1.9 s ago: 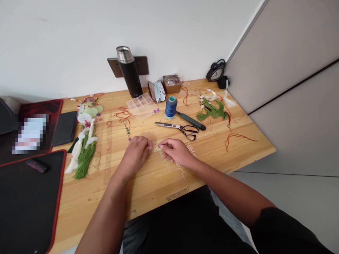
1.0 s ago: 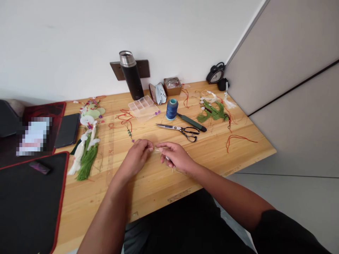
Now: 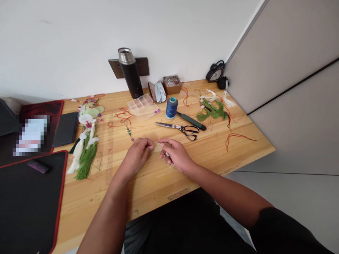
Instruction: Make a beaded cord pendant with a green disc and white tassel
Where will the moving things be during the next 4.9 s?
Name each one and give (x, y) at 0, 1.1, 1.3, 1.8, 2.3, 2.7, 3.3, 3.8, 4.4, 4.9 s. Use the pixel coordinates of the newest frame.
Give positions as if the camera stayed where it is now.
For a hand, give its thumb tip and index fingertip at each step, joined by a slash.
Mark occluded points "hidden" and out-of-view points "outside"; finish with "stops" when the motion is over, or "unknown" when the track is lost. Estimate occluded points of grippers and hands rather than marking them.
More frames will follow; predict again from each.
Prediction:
black-handled metal scissors: (180, 127) (180, 127) (180, 127) (180, 127) (180, 127) (180, 127) (180, 127) (180, 127) (179, 129) (56, 166)
white tassel: (172, 158) (167, 161) (167, 160) (167, 161) (167, 161) (167, 161) (167, 160) (166, 161) (182, 156) (183, 156)
left hand: (151, 146)/(152, 148) (153, 146)/(154, 149) (153, 146)/(154, 149) (153, 146)/(153, 149) (152, 147)/(153, 149) (152, 146)/(153, 149) (151, 147)/(153, 149) (150, 140)/(153, 140) (174, 131)/(174, 128) (63, 170)/(55, 175)
right hand: (159, 144)/(157, 142) (154, 148)/(154, 147) (156, 147)/(154, 147) (154, 148)/(154, 148) (157, 148)/(154, 148) (157, 148)/(154, 148) (156, 147)/(154, 150) (154, 150)/(153, 153) (155, 157)/(154, 163) (152, 156)/(151, 159)

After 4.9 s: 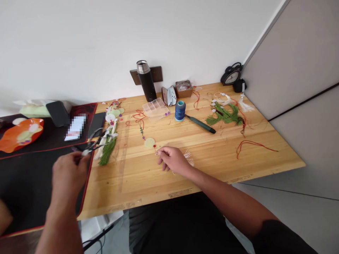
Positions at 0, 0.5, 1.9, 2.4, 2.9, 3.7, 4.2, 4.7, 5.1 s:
black-handled metal scissors: (86, 151) hidden hidden hidden hidden hidden hidden (75, 168) (75, 168)
white tassel: (186, 157) (186, 156) hidden hidden hidden (178, 155) stops
right hand: (158, 153)/(156, 156) (158, 152)/(156, 155) (158, 150)/(155, 151) (159, 150)/(156, 151) (161, 150)/(157, 153) (154, 142)/(152, 146) (148, 139)/(148, 144) stops

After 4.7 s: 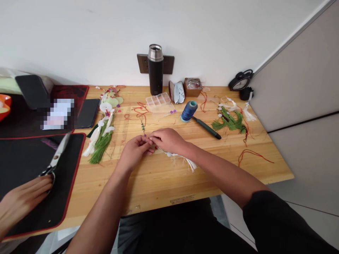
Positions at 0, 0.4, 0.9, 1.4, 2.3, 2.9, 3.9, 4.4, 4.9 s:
green disc on beaded cord: (149, 140) (150, 139) (153, 141) stops
white tassel: (184, 158) (184, 158) (183, 158) (174, 157) (177, 170) (177, 174) stops
right hand: (151, 138)/(149, 143) (152, 138)/(150, 143) (161, 138)/(159, 138) (173, 158)/(171, 155) (181, 174)/(176, 172) (184, 175)/(180, 174) (155, 138)/(155, 141) (155, 139)/(155, 140) (157, 138)/(159, 140)

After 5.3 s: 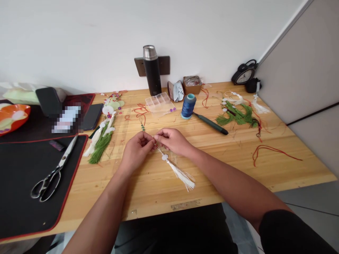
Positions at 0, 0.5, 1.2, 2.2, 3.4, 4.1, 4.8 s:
left hand: (157, 140)/(152, 142) (159, 142)/(155, 143) (149, 140)/(146, 142) (146, 150)/(144, 152) (145, 147)/(143, 149) (150, 142)/(148, 144) (150, 141)/(149, 143)

